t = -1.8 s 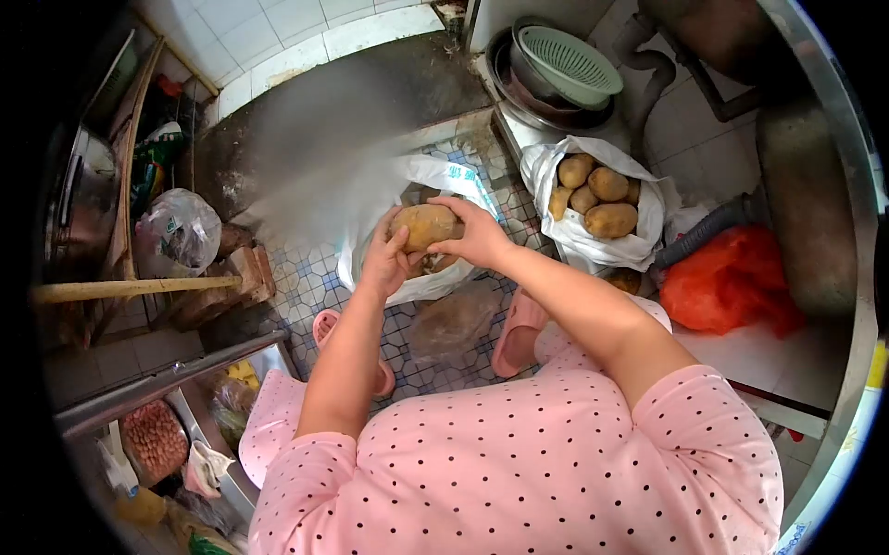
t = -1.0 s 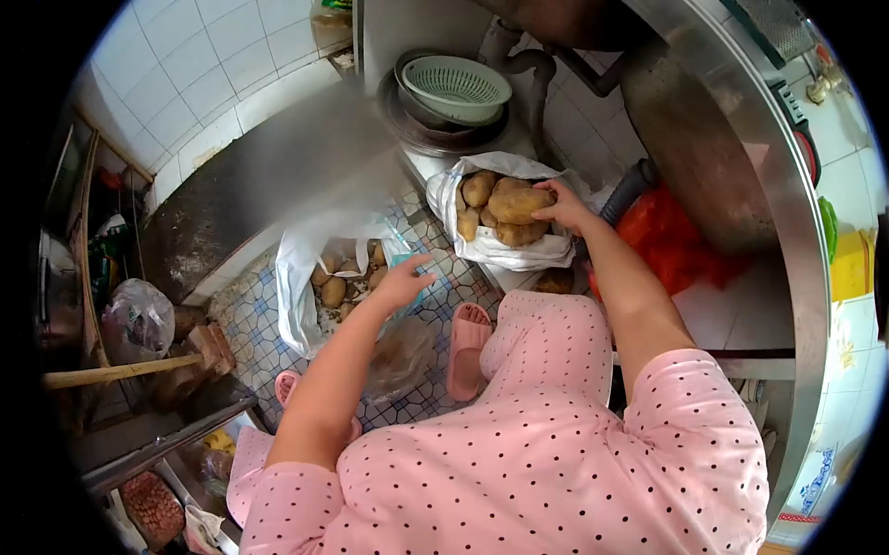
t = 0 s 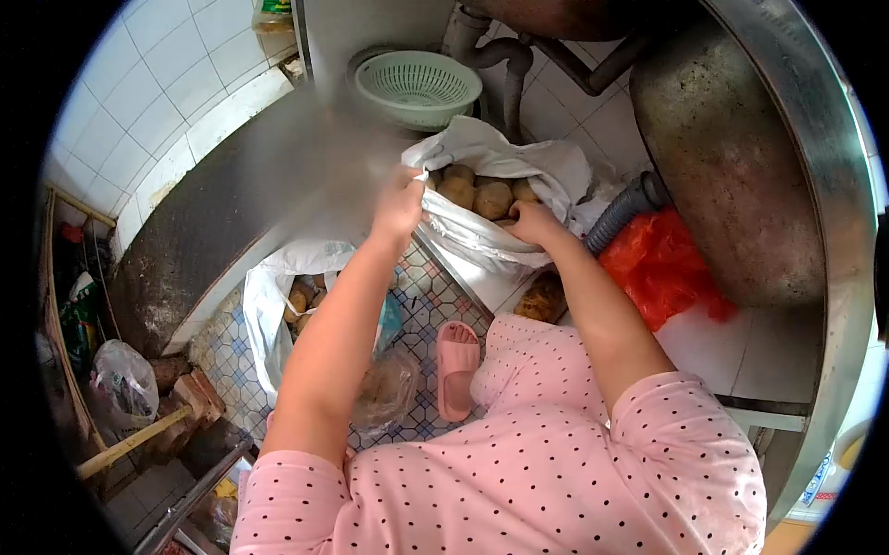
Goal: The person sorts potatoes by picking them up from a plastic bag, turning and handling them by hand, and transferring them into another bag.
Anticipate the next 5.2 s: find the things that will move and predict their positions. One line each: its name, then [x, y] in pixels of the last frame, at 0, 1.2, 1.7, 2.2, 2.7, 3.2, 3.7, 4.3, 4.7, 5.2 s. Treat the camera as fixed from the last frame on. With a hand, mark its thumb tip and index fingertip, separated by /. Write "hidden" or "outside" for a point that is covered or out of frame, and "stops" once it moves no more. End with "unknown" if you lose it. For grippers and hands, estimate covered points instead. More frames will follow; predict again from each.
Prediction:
white woven sack: [492, 197] [487, 210] [521, 194] [507, 203] [478, 216] [491, 202] [482, 203] [489, 214] stops
left hand: [421, 185]/[424, 177] [400, 203]/[399, 184] [496, 141]/[494, 117] [468, 146]/[464, 125] [426, 219]/[394, 210] [417, 210]/[408, 205] [403, 203]/[395, 194] [442, 247]/[436, 215] [445, 252]/[447, 217] [331, 372]/[333, 358]
right hand: [498, 234]/[512, 212] [550, 185]/[569, 156] [552, 178]/[560, 181] [555, 180]/[565, 160] [533, 206]/[527, 182] [571, 186]/[560, 172] [561, 187]/[558, 165] [540, 249]/[532, 249] [489, 226]/[481, 218] [356, 346]/[344, 343]

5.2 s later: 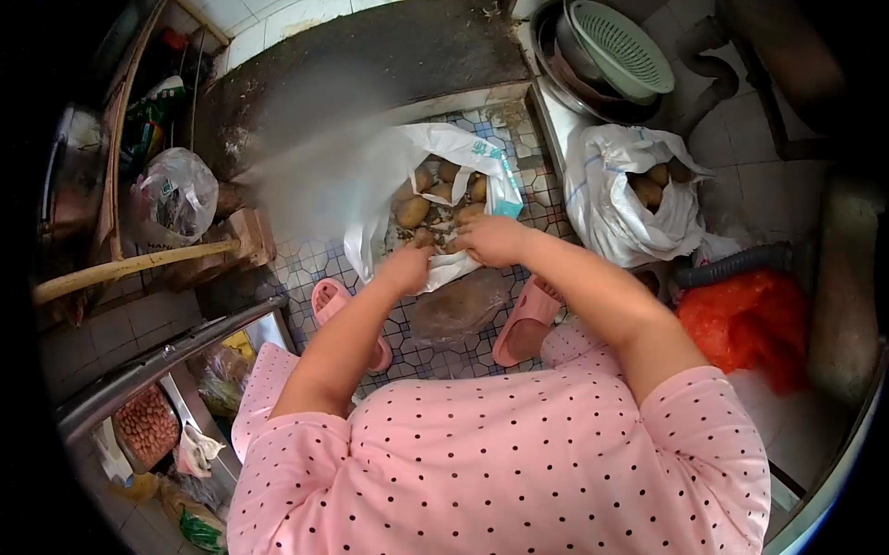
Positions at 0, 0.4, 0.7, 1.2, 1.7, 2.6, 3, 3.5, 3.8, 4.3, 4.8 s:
small oval potato: [422, 240] [431, 232] [437, 226] [427, 249] [396, 285] [541, 203] [554, 208] [514, 185] [528, 179] [519, 186] [539, 183]
very large oblong potato: [469, 218] [469, 218] hidden hidden hidden hidden hidden [447, 254] [442, 235] [439, 223] [450, 207]
left hand: [423, 266]/[430, 253] [426, 241]/[423, 229] [439, 235]/[431, 212] [425, 270]/[404, 231] [351, 278]/[390, 277] [466, 245]/[460, 238] [473, 250]/[453, 233] [430, 281]/[402, 213] [415, 250]/[374, 163] [359, 163]/[399, 160] [369, 165]/[399, 154]
right hand: [470, 252]/[457, 244] [484, 268]/[487, 267] [443, 244]/[447, 212] [443, 275]/[448, 244] [401, 293]/[386, 240] [574, 170]/[536, 178] [562, 195]/[548, 175] [539, 156]/[482, 178] [563, 150]/[489, 169] [554, 159]/[476, 171] [574, 155]/[502, 163]

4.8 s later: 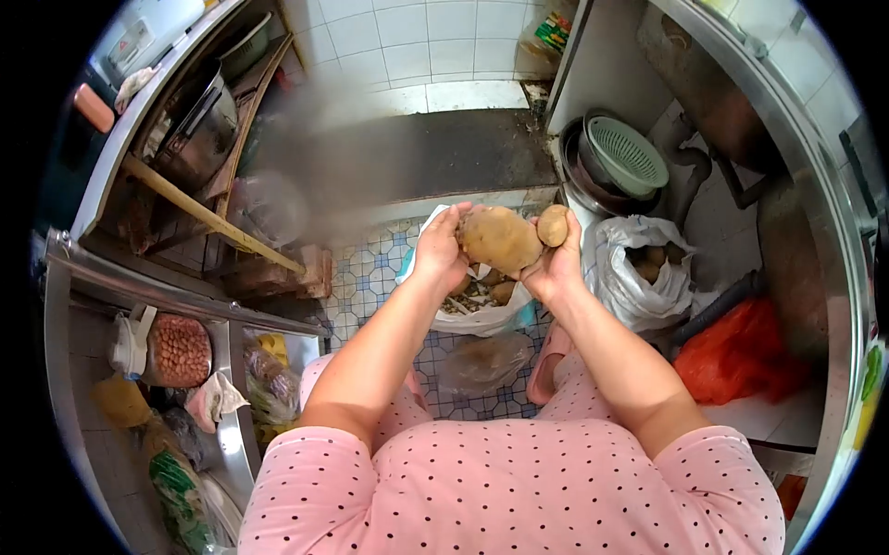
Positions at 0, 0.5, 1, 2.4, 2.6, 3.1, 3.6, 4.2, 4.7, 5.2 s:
small oval potato: [553, 226] [559, 227] [545, 249] [535, 267] [539, 260] [537, 263] [586, 227] [580, 229] [575, 231] [626, 208]
very large oblong potato: [499, 239] [512, 229] [501, 220] [493, 241] [495, 237] [493, 238] [527, 215] [519, 211] [520, 221] [590, 194]
left hand: [454, 206]/[471, 205] [510, 236]/[496, 184] [479, 184]/[477, 177] [468, 189]/[489, 193] [475, 190]/[496, 194] [459, 197]/[480, 193] [480, 194]/[486, 175] [513, 208]/[493, 161] [489, 192]/[496, 177] [482, 271]/[484, 243]
right hand: [575, 211]/[532, 216] [570, 212]/[519, 211] [552, 258]/[523, 239] [541, 271]/[511, 247] [550, 263]/[516, 252] [549, 257]/[518, 245] [609, 214]/[571, 212] [605, 221]/[557, 214] [594, 216]/[553, 219] [644, 197]/[611, 192]

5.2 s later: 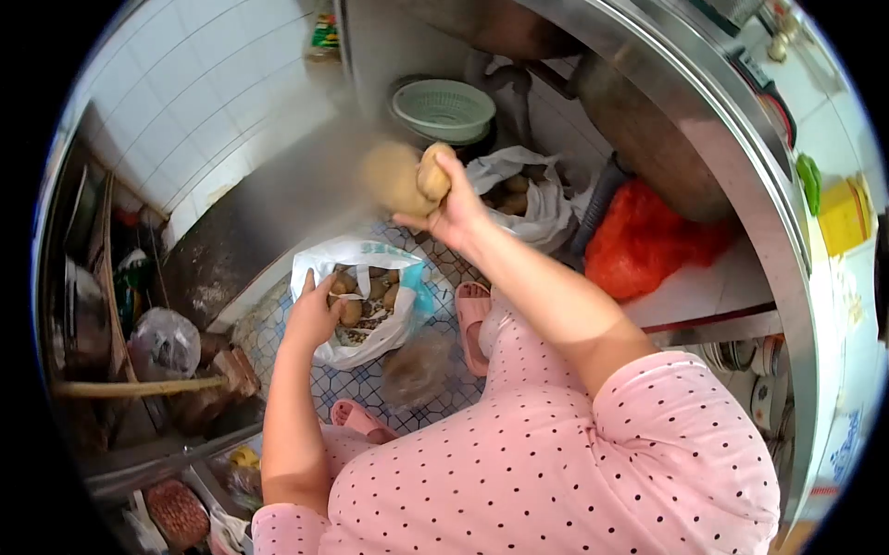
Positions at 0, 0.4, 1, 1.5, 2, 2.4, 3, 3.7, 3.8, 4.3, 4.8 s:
small oval potato: [435, 171] [527, 182] [531, 170] [494, 178] hidden hidden hidden hidden hidden hidden hidden
very large oblong potato: [396, 178] [510, 185] stops
round yellow potato: hidden [349, 306] [349, 306] [349, 306] [350, 309] [357, 308] [345, 300] [337, 316] [334, 317] [333, 314] [345, 318]
large sprouted brown potato: hidden hidden hidden hidden hidden hidden hidden [378, 287] [378, 287] [383, 301] [365, 315]
left hand: [344, 303]/[333, 275] [350, 311]/[343, 286] [347, 316]/[341, 294] [345, 318]/[339, 299] [355, 318]/[348, 319] [365, 310]/[358, 314] [343, 297]/[345, 288] [327, 314]/[337, 306] [324, 316]/[333, 307] [326, 304]/[331, 301] [335, 313]/[349, 303]
right hand: [443, 151]/[416, 163] [532, 161]/[530, 176] [516, 168]/[539, 166] [489, 212]/[491, 188] [399, 313]/[395, 307] [387, 308]/[390, 303] [341, 283]/[335, 284] [379, 305]/[370, 300] [397, 309]/[386, 306] [384, 305]/[372, 286] [350, 295]/[351, 288]

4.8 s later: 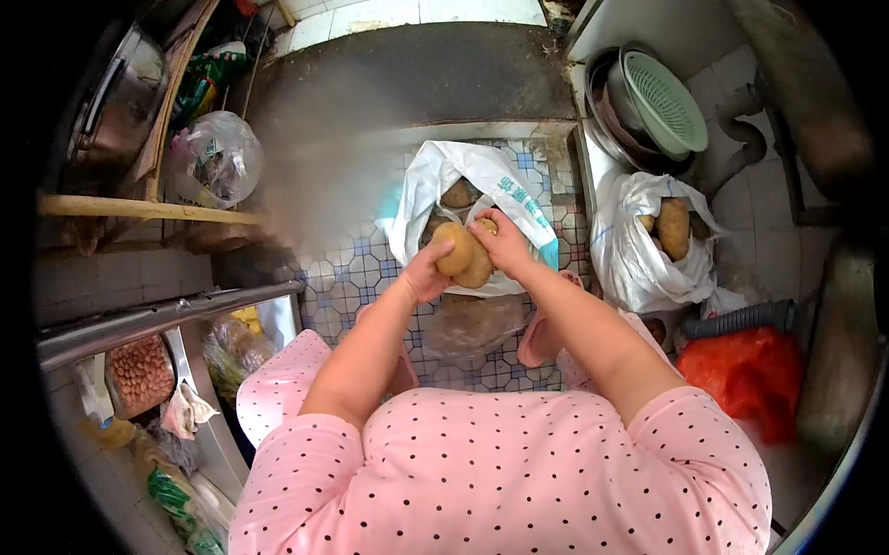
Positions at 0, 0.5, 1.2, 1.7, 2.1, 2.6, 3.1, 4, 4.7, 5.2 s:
round yellow potato: [451, 248] [449, 264] [440, 247] [427, 237] [417, 233] [495, 223] [682, 236] hidden hidden hidden
large sprouted brown potato: [475, 258] [473, 265] [468, 238] [460, 227] [494, 216] [529, 230] [697, 244] [671, 216] stops
left hand: [448, 240]/[465, 233] [452, 259]/[463, 245] [433, 236]/[448, 223] [415, 221]/[439, 212] [394, 213]/[434, 206] [479, 197]/[526, 201] [701, 209]/[706, 227] [672, 258]/[659, 256] [459, 261]/[460, 260] [448, 233]/[447, 225]
right hand: [472, 226]/[475, 217] [479, 214]/[470, 217] [474, 209]/[469, 207] [475, 205]/[474, 198] [515, 187]/[475, 197] [573, 222]/[578, 198] [700, 261]/[699, 266] [726, 262]/[735, 253] [580, 248]/[581, 226] [490, 233]/[491, 224]

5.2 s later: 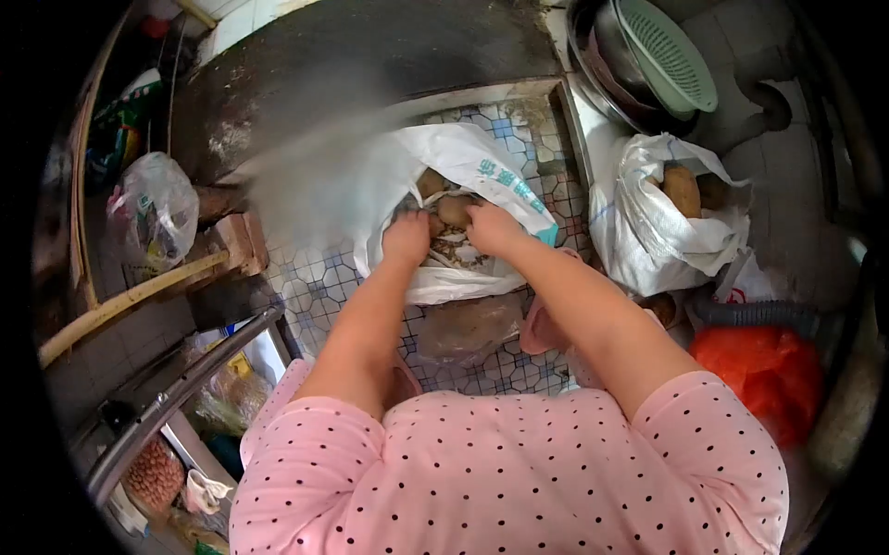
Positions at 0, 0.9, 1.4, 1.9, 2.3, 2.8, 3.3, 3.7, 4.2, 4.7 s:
slender yellow potato: [454, 211] [446, 225] [446, 230] [412, 230] [407, 238] [403, 299] [416, 290] [344, 312] [384, 302] [288, 291]
dusky sprouted potato: hidden hidden [454, 206] [447, 212] [446, 263] [450, 318] [450, 302] [416, 295] [442, 305] [425, 277]
left hand: [424, 231]/[421, 220] [406, 220]/[431, 222] [427, 216]/[427, 203] [422, 241]/[412, 227] [386, 229]/[438, 222] [367, 313]/[430, 260] [376, 314]/[413, 256] [295, 336]/[367, 271] [339, 329]/[378, 256] [231, 305]/[327, 259]
right hand: [472, 227]/[471, 213] [463, 200]/[447, 203] [468, 206]/[453, 211] [458, 237]/[459, 197] [454, 276]/[452, 228] [469, 271]/[461, 257] [480, 226]/[451, 215] [480, 255]/[469, 219] [465, 264]/[440, 245] [419, 320]/[435, 222]

